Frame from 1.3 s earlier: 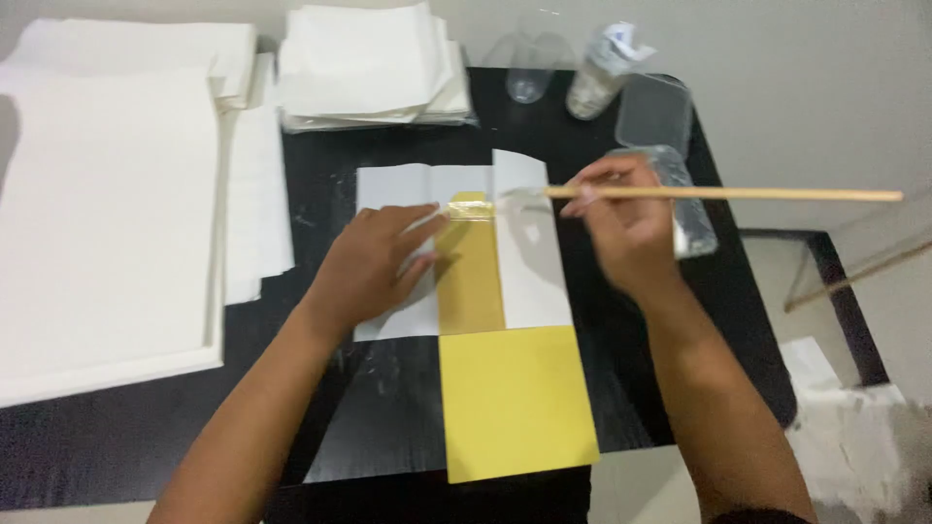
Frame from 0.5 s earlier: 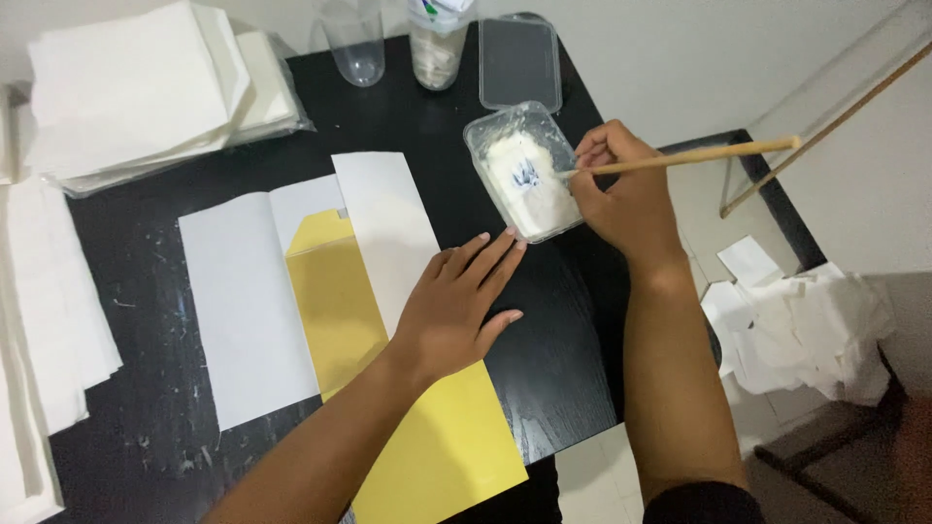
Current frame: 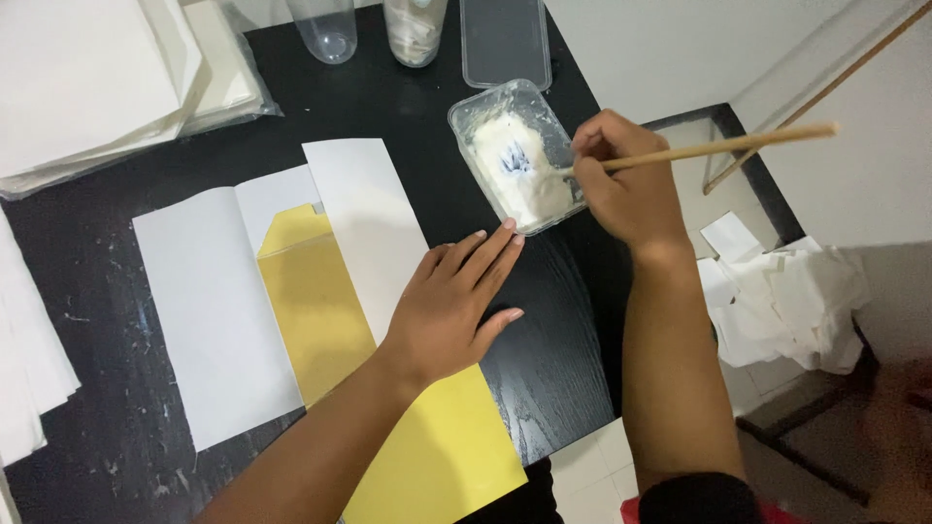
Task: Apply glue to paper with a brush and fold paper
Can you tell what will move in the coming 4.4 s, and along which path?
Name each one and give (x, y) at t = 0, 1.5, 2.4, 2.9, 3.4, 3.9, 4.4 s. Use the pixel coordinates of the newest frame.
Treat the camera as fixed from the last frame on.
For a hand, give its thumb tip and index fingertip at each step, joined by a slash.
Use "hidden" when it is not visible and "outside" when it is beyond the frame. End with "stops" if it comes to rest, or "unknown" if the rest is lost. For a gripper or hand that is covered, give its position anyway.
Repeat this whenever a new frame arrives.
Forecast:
long wooden glue brush: (692, 151) (652, 177) (647, 216) (654, 219) (428, 150) (295, 141) (235, 119)
left hand: (520, 314)/(520, 244) outside/(359, 462) (299, 492)/(276, 441) (334, 473)/(316, 416) (150, 273)/(145, 228) (150, 270)/(140, 232) (360, 370)/(319, 289)
right hand: (585, 163)/(572, 159) (548, 171)/(549, 166) (594, 175)/(591, 172) (606, 176)/(601, 175) (342, 159)/(338, 150) (229, 155)/(227, 150) (139, 183)/(144, 149)

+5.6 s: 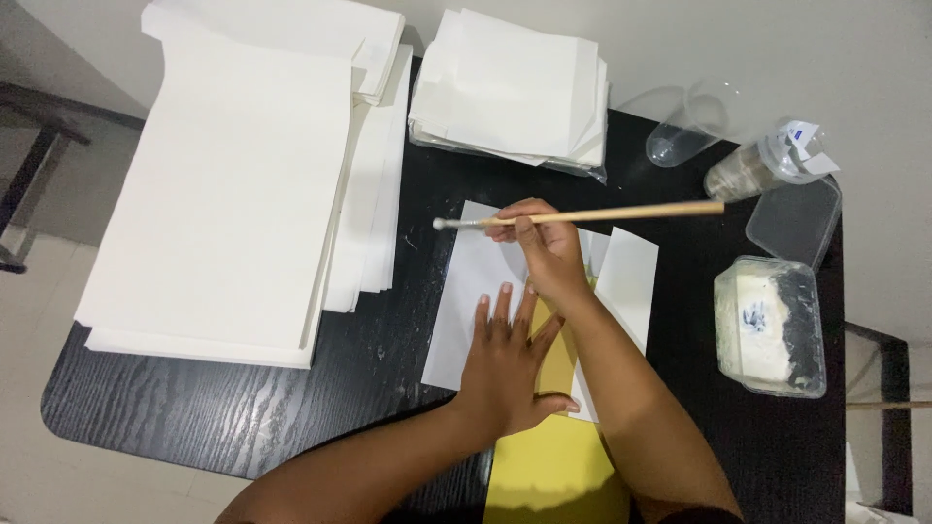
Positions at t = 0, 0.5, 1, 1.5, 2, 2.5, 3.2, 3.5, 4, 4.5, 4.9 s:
long wooden glue brush: (580, 215) (545, 207) (553, 203) (561, 204) (546, 213) (557, 213) (567, 204) (548, 221) (543, 218) (562, 216) (555, 224)
right hand: (519, 216)/(499, 217) (477, 264)/(485, 258) (483, 252)/(488, 246) (485, 247)/(491, 241) (477, 265)/(477, 255) (485, 257)/(483, 249) (483, 245)/(488, 238) (475, 268)/(471, 261) (476, 274)/(469, 265) (475, 261)/(481, 249) (478, 265)/(477, 261)

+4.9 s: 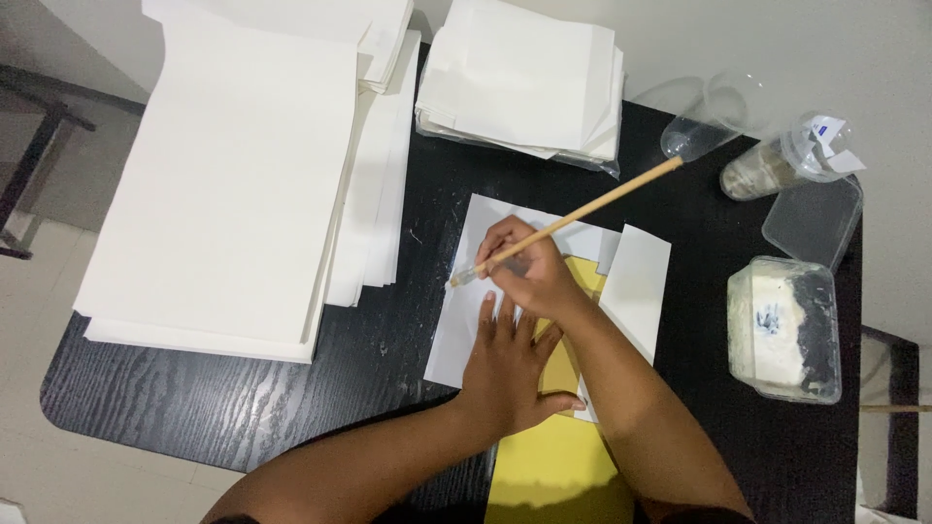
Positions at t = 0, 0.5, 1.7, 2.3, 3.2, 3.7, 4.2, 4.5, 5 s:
long wooden glue brush: (565, 221) (576, 214) (608, 212) (604, 183) (597, 200) (594, 198) (610, 214) (608, 214) (617, 222)
left hand: (584, 407)/(561, 318) (583, 404)/(562, 313) (584, 406)/(569, 309) (583, 408)/(569, 307) (582, 409)/(567, 308) (582, 406)/(568, 309) (584, 406)/(568, 307) (583, 408)/(569, 307) (572, 366)/(548, 291)
right hand: (485, 262)/(483, 257) (495, 250)/(491, 247) (513, 215)/(521, 209) (513, 203)/(522, 204) (511, 214)/(513, 214) (505, 218)/(507, 213) (518, 212)/(526, 218) (513, 209)/(527, 214) (528, 203)/(541, 202)

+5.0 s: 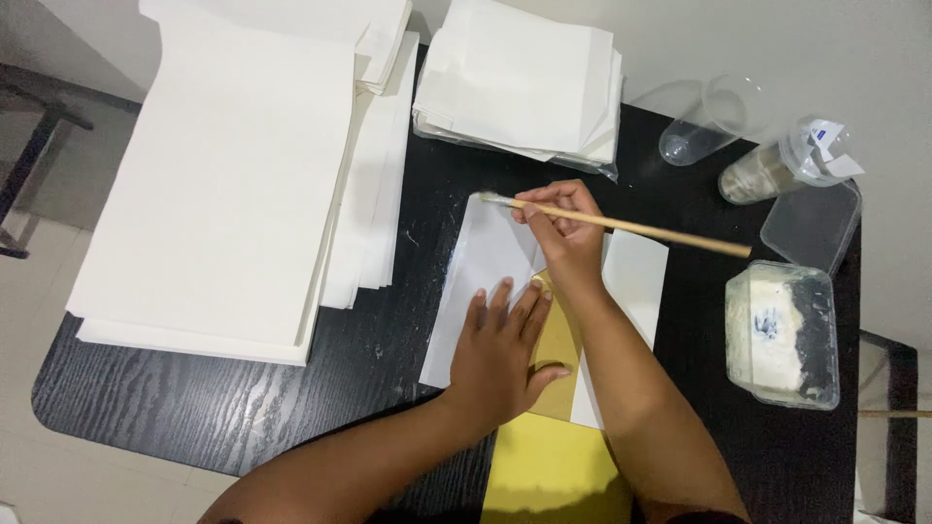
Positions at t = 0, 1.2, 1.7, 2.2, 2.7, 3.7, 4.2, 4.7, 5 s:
long wooden glue brush: (615, 224) (602, 211) (605, 225) (600, 231) (607, 212) (600, 227) (600, 233) (601, 202) (601, 226)
right hand: (526, 205)/(538, 203) (517, 203)/(524, 202) (515, 216)/(526, 221) (505, 222)/(521, 218) (516, 201)/(523, 209) (508, 222)/(517, 222) (512, 216)/(513, 216) (516, 198)/(522, 207) (519, 198)/(526, 201)

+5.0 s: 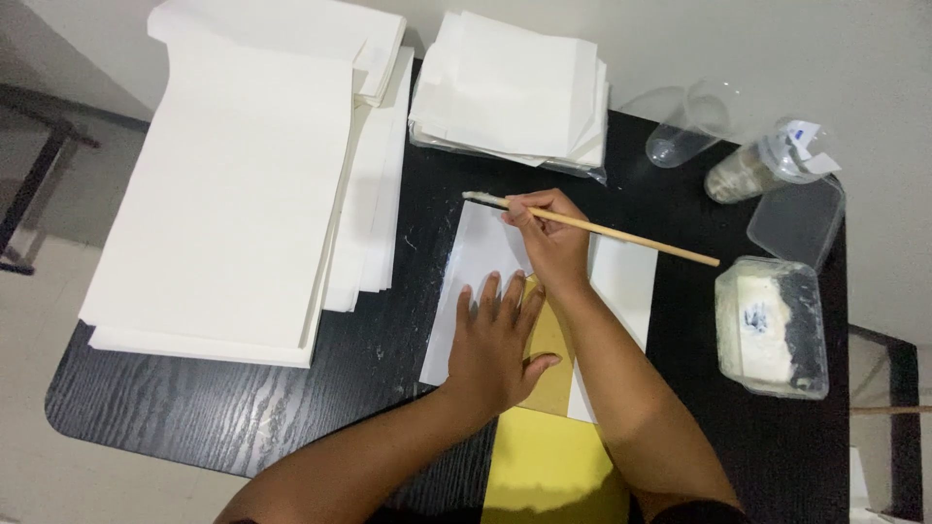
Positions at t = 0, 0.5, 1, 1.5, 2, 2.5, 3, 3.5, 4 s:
long wooden glue brush: (591, 227) (608, 270) (808, 371) (770, 340) (789, 349) stops
creased white paper sheet: (533, 309) (533, 309) (533, 309) (533, 309) (533, 309) (533, 309) (534, 309) (538, 311) (548, 323)
left hand: (559, 358)/(539, 289) (559, 366)/(540, 292) (585, 377)/(574, 311) (633, 463)/(671, 413) (597, 412)/(588, 357) (576, 405)/(581, 355) (547, 244)/(531, 211) (513, 215)/(502, 201) (499, 307)/(468, 278)
right hand: (513, 201)/(519, 204) (508, 250)/(508, 243) (808, 324)/(816, 301) (798, 357)/(786, 293) (711, 338)/(704, 296) (588, 319)/(606, 279) stops

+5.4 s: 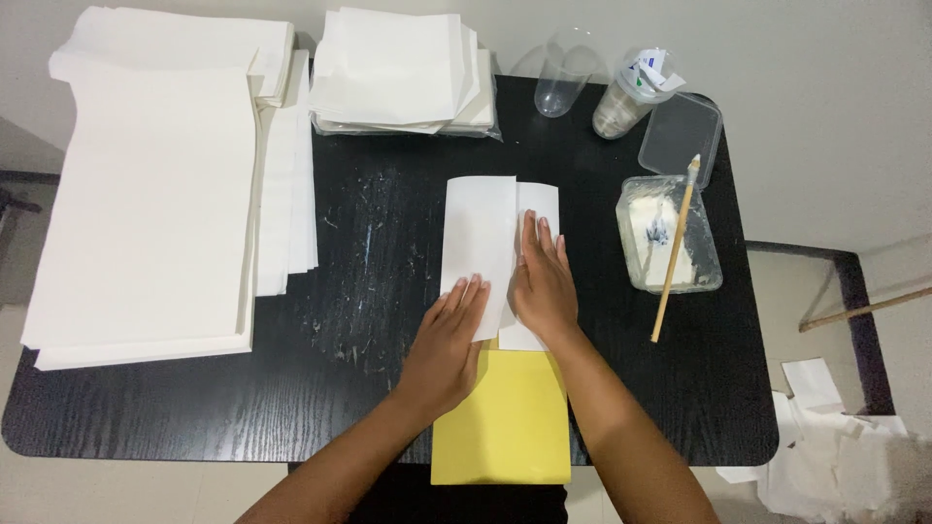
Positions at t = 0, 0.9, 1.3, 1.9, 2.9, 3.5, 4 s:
left hand: (474, 336)/(487, 287) (501, 338)/(510, 303) (518, 302)/(516, 262) (530, 214)/(527, 188) (523, 242)/(519, 206) (510, 372)/(519, 307) (520, 247)/(522, 210)

